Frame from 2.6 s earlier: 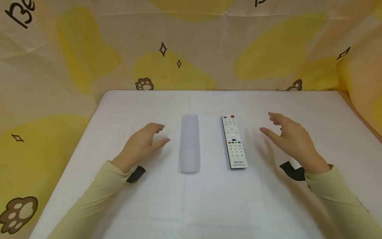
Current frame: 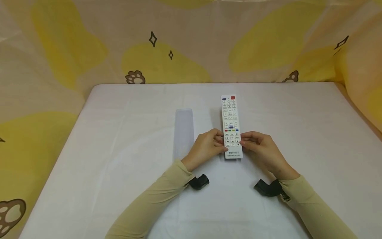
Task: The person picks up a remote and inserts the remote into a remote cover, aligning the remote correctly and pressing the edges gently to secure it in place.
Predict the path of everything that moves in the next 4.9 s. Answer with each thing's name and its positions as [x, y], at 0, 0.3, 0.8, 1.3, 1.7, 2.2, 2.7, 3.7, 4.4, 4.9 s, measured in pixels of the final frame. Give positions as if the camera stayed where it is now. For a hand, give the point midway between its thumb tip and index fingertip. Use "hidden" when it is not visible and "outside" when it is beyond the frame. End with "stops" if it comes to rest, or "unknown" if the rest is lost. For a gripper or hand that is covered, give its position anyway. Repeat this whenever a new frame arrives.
white and purple remote control: [232, 127] [233, 125] [236, 120] [235, 119] [236, 124] [236, 124] [239, 125] [242, 122] [236, 124] [234, 126]
left hand: [224, 144] [225, 142] [226, 139] [227, 140] [232, 145] [234, 146] [236, 146] [234, 144] [234, 147] [232, 147]

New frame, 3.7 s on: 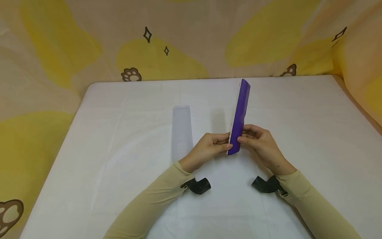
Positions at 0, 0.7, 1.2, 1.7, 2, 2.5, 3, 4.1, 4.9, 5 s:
white and purple remote control: [239, 118] [233, 120] [232, 121] [230, 124] [229, 128] stops
left hand: [232, 140] [231, 143] [229, 143] [225, 141] [224, 142] [223, 141] [222, 141] [221, 144] stops

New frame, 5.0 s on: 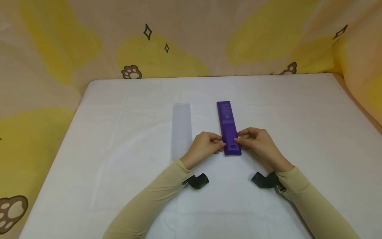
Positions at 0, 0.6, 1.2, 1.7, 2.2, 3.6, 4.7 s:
translucent silicone remote cover: [181, 132] [181, 132] [181, 132] [181, 132] [181, 132] [191, 135] [187, 141]
left hand: [222, 143] [221, 140] [191, 134] [170, 128] [172, 136] [181, 140] [182, 137]
right hand: [234, 138] [236, 135] [222, 136] [201, 139] [194, 141] [197, 136] [187, 146]

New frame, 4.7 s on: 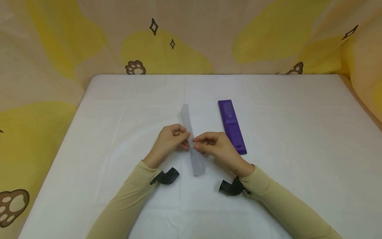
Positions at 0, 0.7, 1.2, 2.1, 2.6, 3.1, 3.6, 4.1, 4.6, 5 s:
translucent silicone remote cover: [192, 139] [194, 135] [193, 137] [190, 132] stops
left hand: [186, 135] [182, 132] [191, 131] [189, 128] stops
right hand: [192, 144] [203, 134] [201, 136] [203, 135] [212, 132] [234, 128] [239, 131] [235, 136] stops

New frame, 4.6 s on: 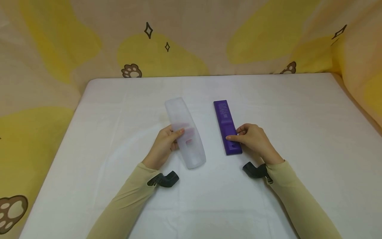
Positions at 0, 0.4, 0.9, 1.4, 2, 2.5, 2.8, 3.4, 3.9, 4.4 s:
white and purple remote control: [227, 127] [224, 126] [221, 130] [221, 125] [225, 123] [219, 128] [220, 130] [217, 131] [215, 135] [213, 137]
translucent silicone remote cover: [186, 133] [186, 133] [186, 134] [186, 133] [186, 124] [187, 122] [186, 122] [183, 120] [178, 118] [174, 116]
left hand: [183, 129] [183, 129] [183, 128] [183, 129] [183, 121] [183, 119] [182, 119] [180, 117] [174, 115] [172, 112]
right hand: [231, 137] [228, 135] [226, 139] [226, 137] [228, 135] [226, 136] [228, 134] [224, 135] [223, 139] [221, 142]

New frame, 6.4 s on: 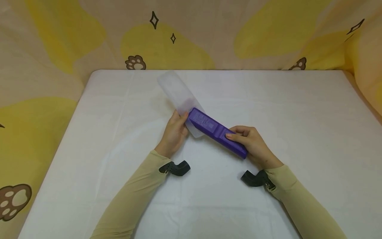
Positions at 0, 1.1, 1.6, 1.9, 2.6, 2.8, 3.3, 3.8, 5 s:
white and purple remote control: [218, 133] [211, 132] [210, 132] [209, 131] [205, 135] stops
translucent silicone remote cover: [183, 103] [183, 99] [186, 101] [188, 102] [182, 109] [181, 110] [180, 110] [181, 111] [185, 110]
left hand: [187, 108] [189, 108] [194, 110] [197, 111] [189, 109] [189, 110] [189, 111] [188, 110] [194, 111]
right hand: [223, 135] [217, 137] [216, 138] [216, 137] [212, 141] stops

